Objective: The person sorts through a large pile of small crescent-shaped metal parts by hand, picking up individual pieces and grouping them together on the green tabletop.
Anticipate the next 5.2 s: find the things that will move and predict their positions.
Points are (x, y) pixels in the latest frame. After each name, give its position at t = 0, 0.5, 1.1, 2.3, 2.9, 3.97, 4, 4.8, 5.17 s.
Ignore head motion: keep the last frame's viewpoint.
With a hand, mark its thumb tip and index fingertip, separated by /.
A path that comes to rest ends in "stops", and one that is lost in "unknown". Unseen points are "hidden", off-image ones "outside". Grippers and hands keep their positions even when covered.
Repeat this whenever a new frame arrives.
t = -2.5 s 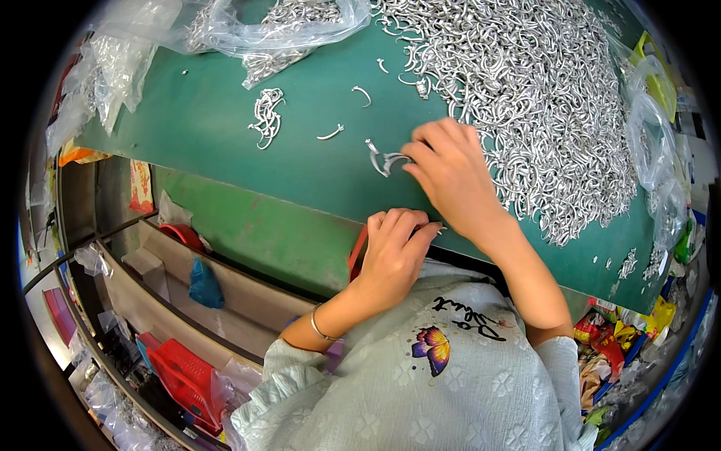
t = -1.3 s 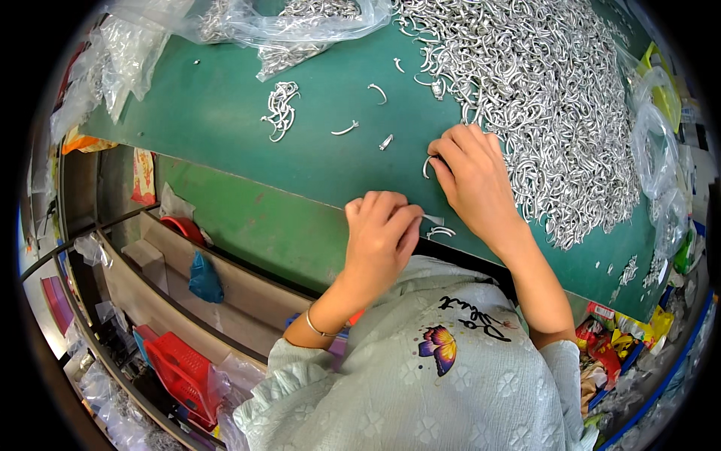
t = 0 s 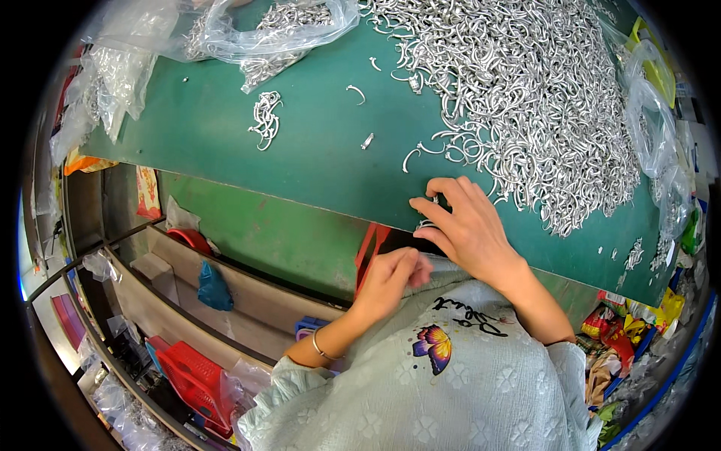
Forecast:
small bunch of curved metal parts: hidden hidden hidden hidden (424, 183) (407, 169) (407, 169) (428, 168) (401, 156)
left hand: (417, 262)/(428, 267) (426, 242)/(444, 244) (581, 290)/(615, 281) (435, 186)/(440, 167) (413, 198)/(420, 187) (394, 174)/(394, 158) (393, 174)/(393, 159) (415, 177)/(422, 163) (394, 163)/(395, 150)
right hand: (423, 235)/(418, 203) (438, 280)/(433, 272) (607, 239)/(604, 229) (534, 203)/(541, 186) (463, 206)/(460, 193) (463, 185)/(462, 169) (466, 183)/(466, 166) (445, 169)/(449, 154) (487, 192)/(481, 180)

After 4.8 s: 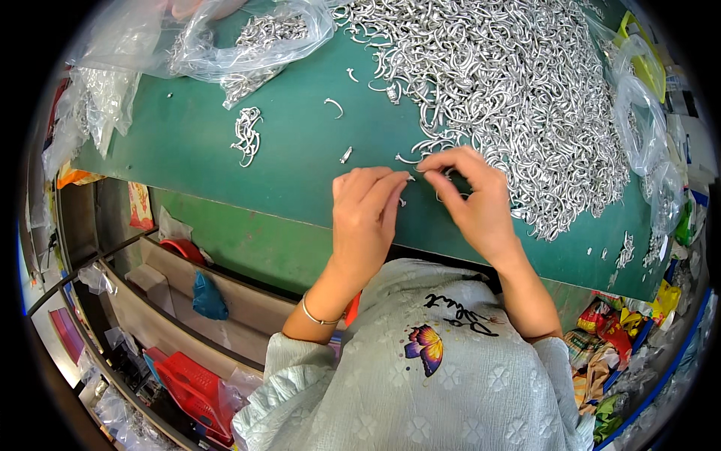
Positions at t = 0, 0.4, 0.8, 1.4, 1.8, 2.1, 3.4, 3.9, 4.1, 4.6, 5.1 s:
small bunch of curved metal parts: (410, 178) (383, 166) (383, 170) (441, 232) (441, 229) (444, 233) (442, 222) (443, 216) (443, 219) (431, 228) (404, 208)
left hand: (398, 187)/(403, 173) (376, 174)/(376, 161) (377, 180)/(379, 166) (431, 239)/(437, 227) (432, 236)/(434, 224) (436, 238)/(440, 228) (430, 229)/(433, 211) (458, 242)/(459, 212) (444, 235)/(455, 217) (417, 234)/(426, 221) (392, 209)/(398, 197)
right hand: (427, 178)/(430, 163) (471, 199)/(464, 188) (469, 184)/(472, 156) (492, 157)/(496, 149) (495, 156)/(498, 143) (495, 151)/(494, 150) (451, 240)/(453, 225) (463, 193)/(469, 192) (474, 181)/(484, 182) (411, 190)/(411, 177) (444, 180)/(446, 171)

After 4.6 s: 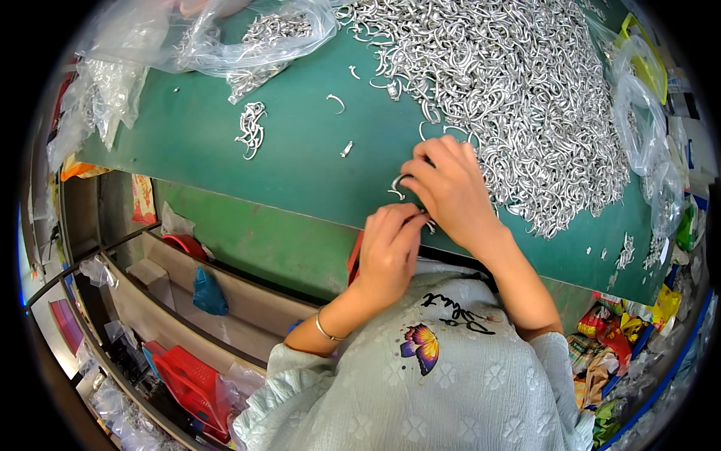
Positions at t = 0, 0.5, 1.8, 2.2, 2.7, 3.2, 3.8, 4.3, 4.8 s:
short silver metal part: (346, 149) (346, 149) (346, 149) (346, 149) (359, 150) (386, 162) hidden hidden hidden
small bunch of curved metal parts: (429, 223) (403, 203) (283, 139) (263, 132) (257, 138) hidden hidden hidden hidden
left hand: (415, 229)/(424, 216) (391, 204)/(397, 192) (275, 145)/(272, 138) (277, 132)/(273, 123) (381, 192)/(375, 177) (388, 187)/(376, 160) (334, 177)/(337, 169) (323, 166)/(327, 156) (330, 176)/(331, 163)
right hand: (409, 185)/(409, 172) (442, 176)/(444, 166) (388, 161)/(372, 151) (376, 183)/(373, 175) (372, 154)/(373, 150) (390, 165)/(389, 157) (586, 231)/(591, 233) (598, 253)/(603, 252) (593, 247)/(595, 245)

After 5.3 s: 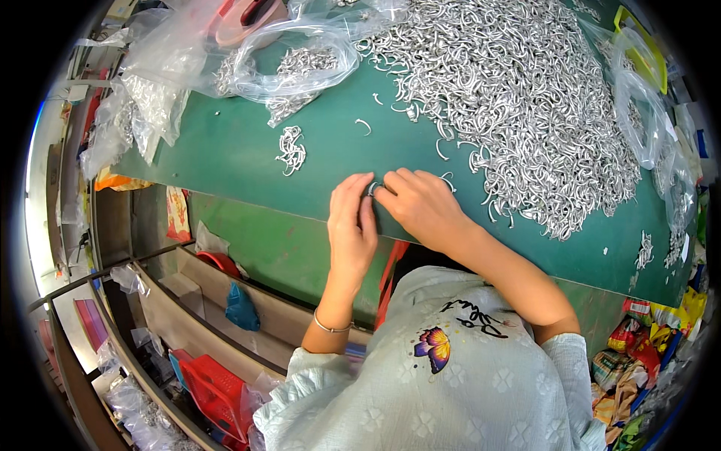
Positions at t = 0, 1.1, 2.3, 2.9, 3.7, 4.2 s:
tiny cluster of silver metal parts: (373, 188) (348, 183) stops
large pile of curved metal parts: (513, 99) (512, 101) (526, 101) (523, 103) (522, 116) (522, 116)
left hand: (365, 199)/(370, 179) (510, 219)/(532, 189) (520, 200)/(542, 163) (481, 114)/(496, 101) (467, 185)/(482, 176) (486, 217)/(503, 195)
right hand: (391, 206)/(386, 195) (548, 226)/(580, 206) (542, 205)/(562, 166) (573, 129)/(579, 125) (565, 223)/(568, 218) (520, 246)/(522, 230)

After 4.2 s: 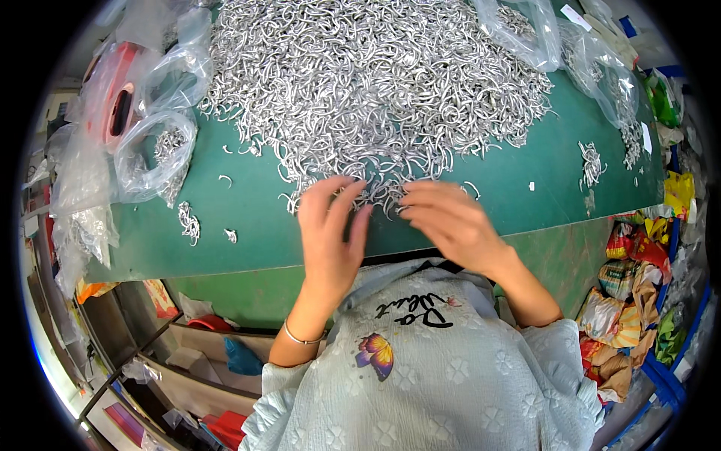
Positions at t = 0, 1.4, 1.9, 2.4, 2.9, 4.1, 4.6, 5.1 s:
small bunch of curved metal parts: hidden (464, 193) (458, 210) (443, 224) (451, 233) (446, 237) (439, 232) (436, 237)
left hand: (364, 211)/(365, 185) (411, 198)/(419, 184) (427, 222)/(433, 199) (434, 231)/(441, 219) (439, 243)/(450, 226) (432, 249)/(444, 237) (428, 244)/(437, 230) (422, 248)/(434, 231)
right hand: (415, 225)/(407, 209) (464, 203)/(477, 190) (461, 215)/(467, 202) (486, 184)/(489, 174) (455, 220)/(460, 217) (468, 212)/(470, 210) (450, 228)/(452, 222) (426, 187)/(432, 160)

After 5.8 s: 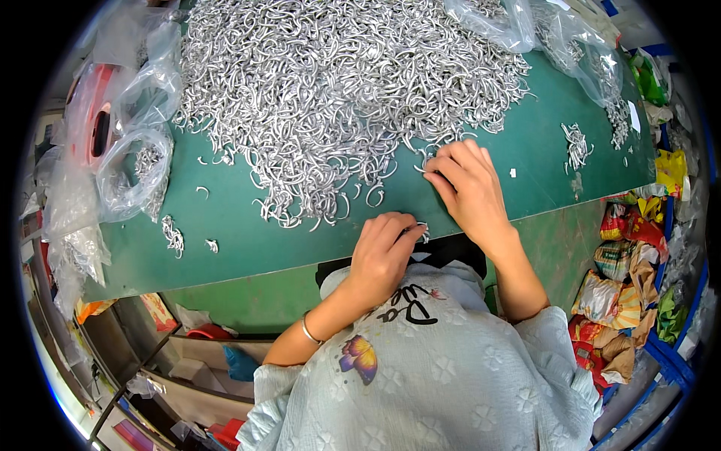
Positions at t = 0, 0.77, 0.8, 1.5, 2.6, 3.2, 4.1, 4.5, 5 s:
right hand: (427, 175)/(431, 168) (443, 176)/(447, 169) (447, 163)/(450, 156) (432, 162)/(433, 151) (430, 182)/(431, 169) (442, 195)/(443, 162) (449, 191)/(451, 185) (435, 186)/(436, 173) (434, 208)/(435, 200)

